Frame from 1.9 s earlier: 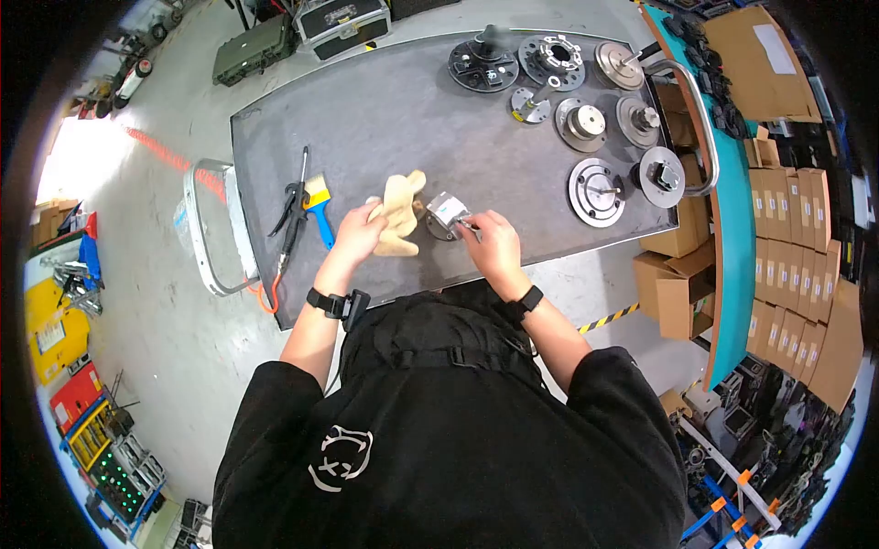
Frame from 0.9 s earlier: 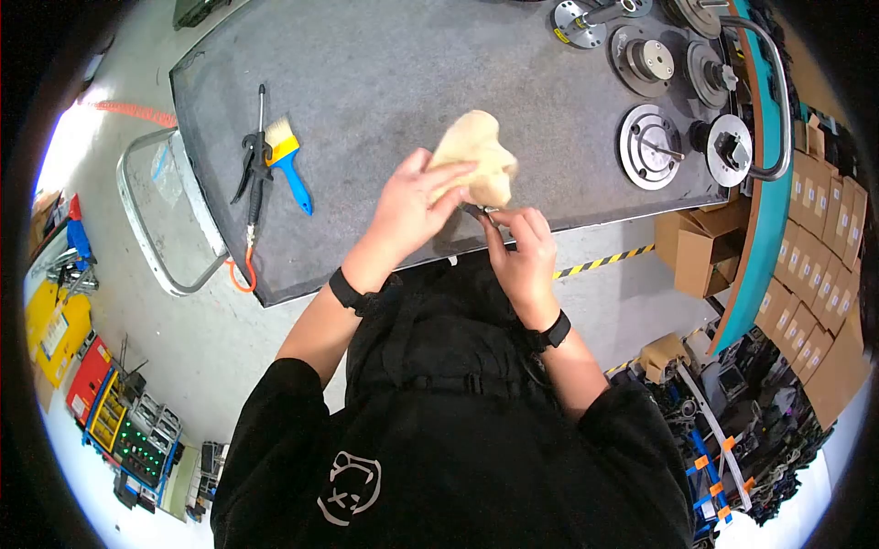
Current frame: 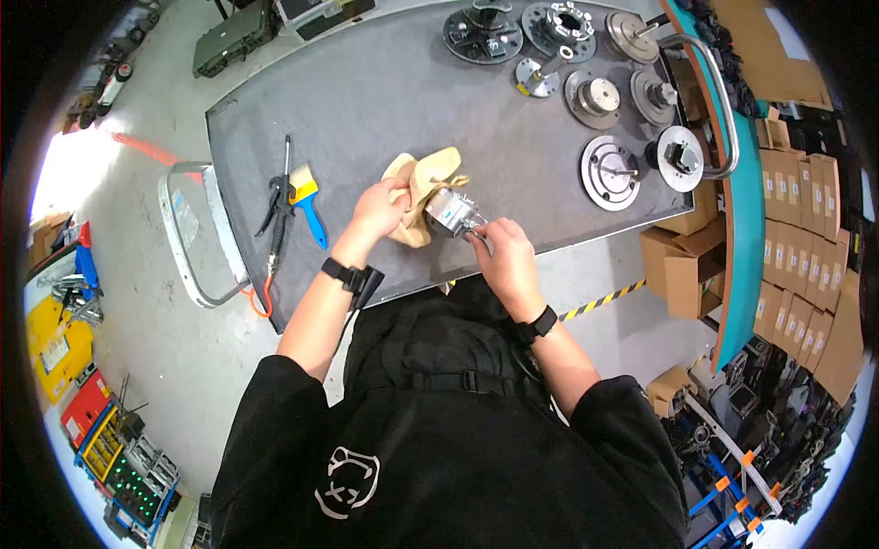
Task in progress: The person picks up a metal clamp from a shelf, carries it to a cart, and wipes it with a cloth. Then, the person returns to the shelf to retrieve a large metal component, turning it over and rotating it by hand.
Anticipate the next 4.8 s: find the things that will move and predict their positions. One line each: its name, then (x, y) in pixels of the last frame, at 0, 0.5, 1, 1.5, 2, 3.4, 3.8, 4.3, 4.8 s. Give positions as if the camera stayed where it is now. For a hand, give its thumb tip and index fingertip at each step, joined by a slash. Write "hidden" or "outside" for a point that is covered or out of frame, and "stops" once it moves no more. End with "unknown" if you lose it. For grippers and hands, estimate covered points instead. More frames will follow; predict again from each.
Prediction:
yellow cloth: (419, 189) (377, 211) (427, 148) (510, 169) (480, 112) (510, 174) (472, 144) (501, 147) (449, 136)
small silver metal clamp: (452, 213) (454, 170) (466, 185) (474, 207) (471, 190) (477, 193) (479, 184) (476, 187) (471, 193)
left hand: (409, 196)/(403, 186) (364, 206)/(363, 200) (422, 152)/(418, 139) (484, 171)/(494, 161) (470, 116)/(467, 105) (494, 168)/(501, 155) (450, 124)/(447, 114) (483, 150)/(480, 141) (440, 134)/(447, 123)
right hand: (475, 237)/(483, 232) (471, 180)/(477, 173) (479, 220)/(478, 216) (479, 236)/(478, 226) (479, 240)/(479, 234) (487, 216)/(497, 213) (489, 215)/(499, 211) (487, 225)/(494, 220) (482, 241)/(485, 236)

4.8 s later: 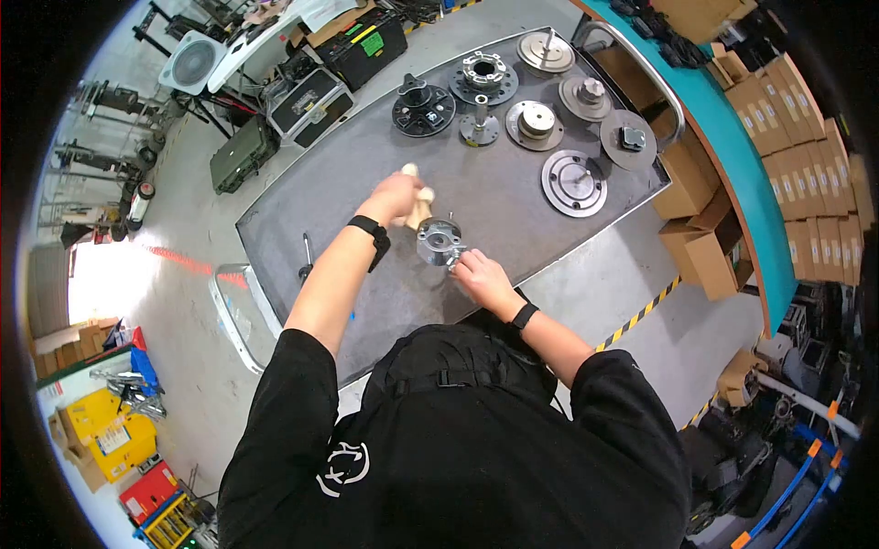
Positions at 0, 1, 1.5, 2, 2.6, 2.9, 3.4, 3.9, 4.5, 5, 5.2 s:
yellow cloth: (419, 203) (376, 298) (379, 296) (378, 297) (378, 296) (376, 294) (376, 294) (374, 295) (373, 287) (382, 295) (379, 294)
small silver metal clamp: (439, 242) (436, 231) (433, 239) (433, 242) (477, 193) (500, 154) (508, 157) stops
left hand: (411, 204)/(415, 193) (377, 315)/(370, 308) (376, 310)/(371, 305) (375, 311)/(371, 306) (374, 311)/(367, 308) (377, 314)/(368, 310) (378, 314)/(368, 311) (382, 315)/(369, 313) (395, 310)/(379, 306) (386, 313)/(377, 315) (377, 291)/(367, 291)
right hand: (462, 278)/(461, 272) (432, 230)/(441, 224) (433, 252)/(441, 243) (429, 272)/(433, 261) (478, 190)/(481, 182) (502, 154)/(507, 147) (517, 166)/(522, 160) (518, 168)/(522, 160) (563, 196)/(567, 181) (588, 330)/(595, 328) (592, 380)/(594, 384)

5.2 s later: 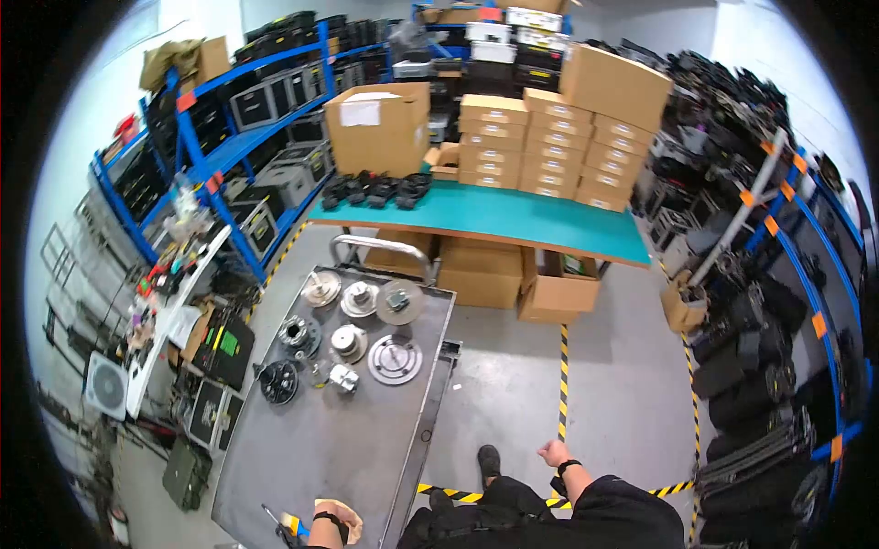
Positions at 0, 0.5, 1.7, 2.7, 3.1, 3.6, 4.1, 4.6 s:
left hand: (336, 517)/(331, 522) (383, 437)/(374, 441) (576, 343)/(570, 348) (664, 272)/(660, 274) (661, 251)/(659, 255) (640, 236)/(638, 239) (645, 209)/(644, 211) (629, 178)/(628, 182)
right hand: (536, 453)/(543, 453) (607, 484)/(608, 487) (745, 253)/(739, 250) (741, 211)/(734, 208) (702, 257)/(706, 258) (697, 265)/(701, 267) (680, 221)/(684, 223) (671, 207)/(673, 209)

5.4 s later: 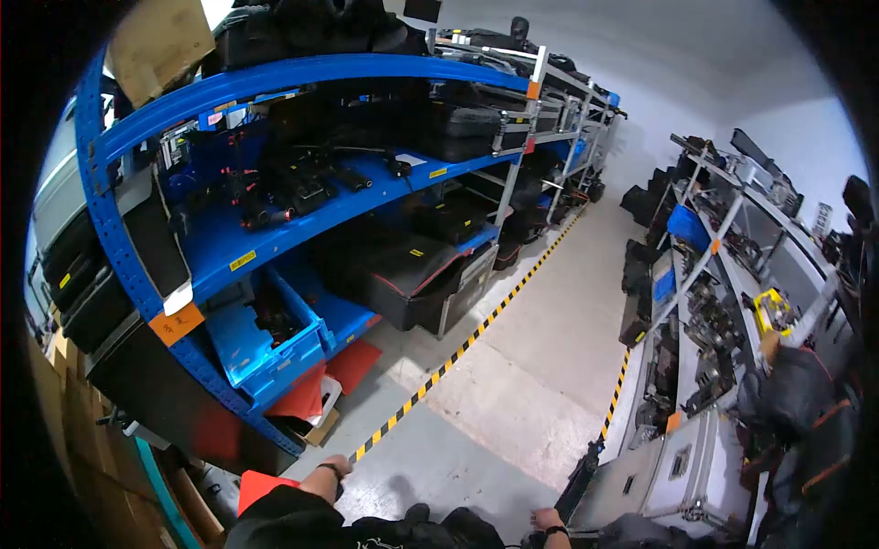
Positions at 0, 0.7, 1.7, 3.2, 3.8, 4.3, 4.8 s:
left hand: (347, 470)/(342, 469) (473, 362)/(466, 366) (555, 282)/(552, 286) (703, 298)/(703, 305) (700, 286)/(699, 293) (717, 258)/(722, 264) (763, 264)/(767, 276)
right hand: (529, 509)/(526, 518) (592, 429)/(593, 436) (631, 345)/(629, 352) (711, 287)/(714, 294) (758, 267)/(769, 268) (781, 281)/(789, 286) (789, 288)/(795, 302)

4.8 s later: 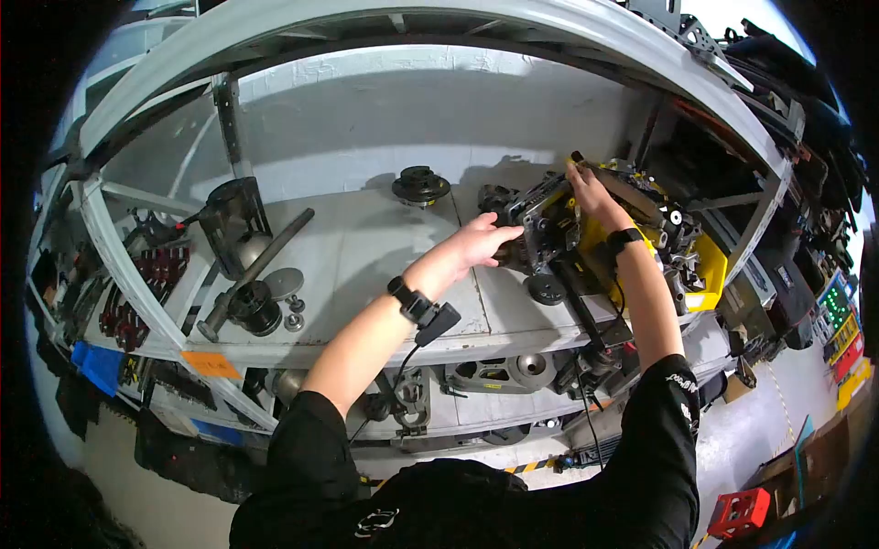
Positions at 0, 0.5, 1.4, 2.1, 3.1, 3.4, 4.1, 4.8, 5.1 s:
large metal mount with round flange and springs: (540, 222) (543, 220) (534, 224) (504, 249) (433, 266) (435, 267) (457, 311) (460, 328) (458, 338)
left hand: (520, 225)/(498, 218) (532, 221)/(518, 220) (524, 222)/(507, 212) (483, 249)/(474, 231) (399, 255)/(394, 231) (399, 259)/(395, 230) (420, 367)/(419, 314) (412, 377)/(411, 331) (415, 382)/(409, 334)
right hand: (567, 167)/(578, 166) (583, 154)/(577, 160) (563, 168)/(565, 172) (540, 177)/(544, 183) (480, 208)/(482, 201) (483, 217)/(481, 203) (517, 337)/(526, 287) (514, 358)/(524, 314) (517, 362)/(524, 328)

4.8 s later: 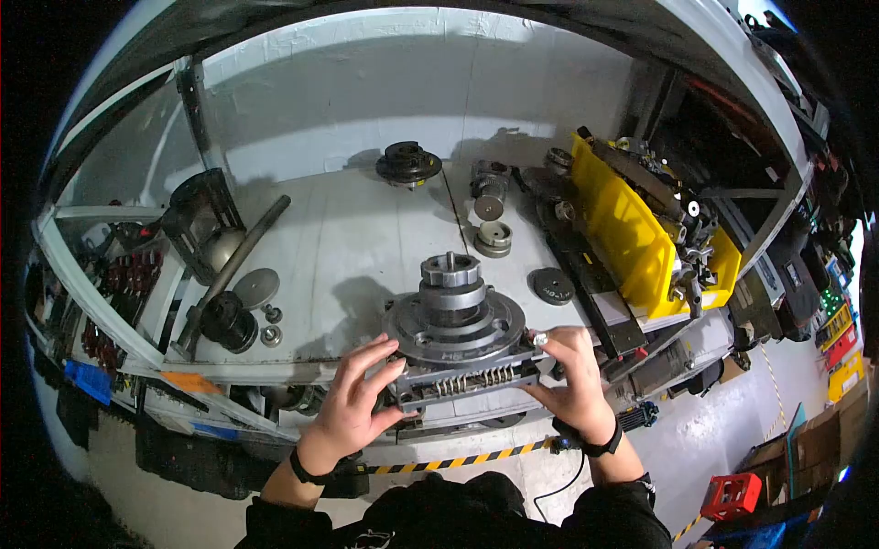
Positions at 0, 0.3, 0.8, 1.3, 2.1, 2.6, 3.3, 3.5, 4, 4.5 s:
left hand: (406, 410)/(403, 365) (410, 415)/(401, 369) (405, 422)/(400, 393) (412, 413)/(400, 370) (400, 418)/(369, 354) (371, 359)/(372, 326) (378, 352)/(382, 322) (380, 354)/(387, 324) (390, 366)/(394, 332) (400, 395)/(390, 339)
right hand: (524, 383)/(539, 342) (527, 387)/(537, 356) (523, 392)/(535, 370) (522, 382)/(535, 351) (530, 387)/(535, 350) (527, 389)/(538, 354) (556, 374)/(575, 323) (559, 356)/(553, 324) (543, 327)/(535, 309) (530, 366)/(527, 320)

